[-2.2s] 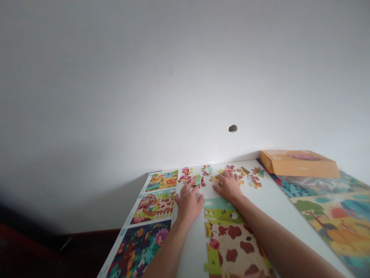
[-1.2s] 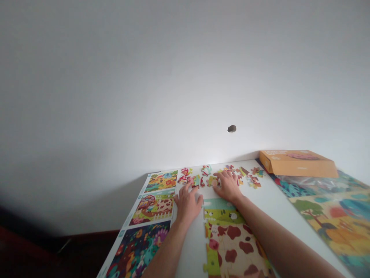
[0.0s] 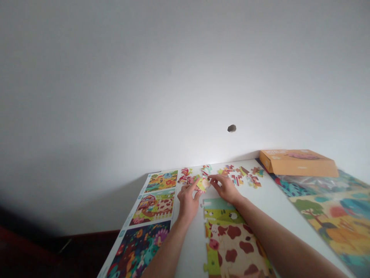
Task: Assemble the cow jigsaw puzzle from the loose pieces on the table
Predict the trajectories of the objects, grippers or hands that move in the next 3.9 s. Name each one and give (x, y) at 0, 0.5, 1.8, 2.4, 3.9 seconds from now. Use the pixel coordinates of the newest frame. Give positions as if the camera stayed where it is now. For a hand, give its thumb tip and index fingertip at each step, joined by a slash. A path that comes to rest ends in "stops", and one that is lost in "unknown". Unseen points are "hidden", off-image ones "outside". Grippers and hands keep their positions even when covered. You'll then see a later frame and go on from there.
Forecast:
yellow puzzle piece: (203, 185) (203, 185) (204, 185) (203, 184) (190, 183)
left hand: (198, 192)/(199, 178) (198, 192)/(200, 179) (200, 192)/(201, 180) (200, 191)/(200, 180) (189, 188)/(186, 185)
right hand: (213, 183)/(208, 178) (212, 181)/(209, 180) (213, 180)/(208, 178) (213, 180)/(208, 177) (220, 182)/(217, 178)

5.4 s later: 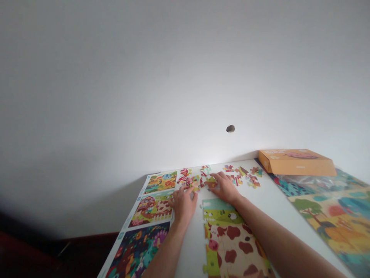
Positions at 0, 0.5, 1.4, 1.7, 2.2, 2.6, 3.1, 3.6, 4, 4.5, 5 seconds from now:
green and orange puzzle piece: (212, 183) (208, 186) (203, 186) (204, 186) (204, 186) (204, 186) (204, 186) (203, 187) (204, 187) (203, 187) (197, 186)
left hand: (194, 194)/(194, 188) (198, 192)/(201, 181) (197, 192)/(199, 182) (198, 193)/(199, 183) (199, 193)/(199, 184) (199, 193)/(199, 184) (199, 193)/(199, 184) (199, 193)/(199, 184) (199, 194)/(199, 181) (199, 195)/(199, 182) (193, 193)/(191, 181)
right hand: (213, 188)/(210, 176) (212, 185)/(207, 174) (212, 190)/(207, 176) (215, 188)/(207, 177) (215, 188)/(207, 178) (215, 188)/(207, 178) (214, 189)/(207, 178) (214, 189)/(207, 178) (214, 189)/(206, 180) (214, 189)/(206, 180) (207, 196)/(206, 189)

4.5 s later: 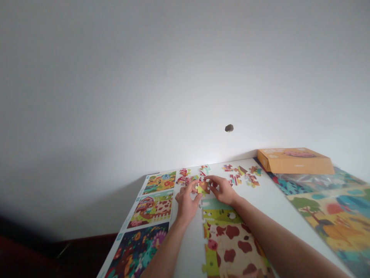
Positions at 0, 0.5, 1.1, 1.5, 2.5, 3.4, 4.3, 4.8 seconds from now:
brown and pink puzzle piece: hidden (227, 184) (227, 184) (227, 184) (212, 187) (203, 187) (213, 182) hidden
left hand: (198, 195)/(198, 182) (193, 192)/(190, 181) (193, 194)/(190, 184) (193, 194)/(191, 183) (199, 195)/(196, 181) (199, 194)/(200, 181) (199, 196)/(202, 190) (194, 195)/(196, 185)
right hand: (213, 189)/(205, 180) (206, 195)/(205, 189) (204, 204)/(203, 196) (207, 203)/(208, 197) (213, 179)/(212, 174) (207, 184)/(206, 183) (223, 179)/(233, 171) (208, 189)/(204, 185)

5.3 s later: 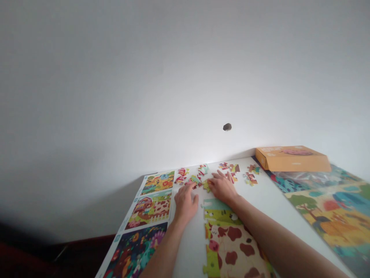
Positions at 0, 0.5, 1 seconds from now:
left hand: (194, 195)/(196, 184) (194, 195)/(195, 187) (200, 198)/(203, 190)

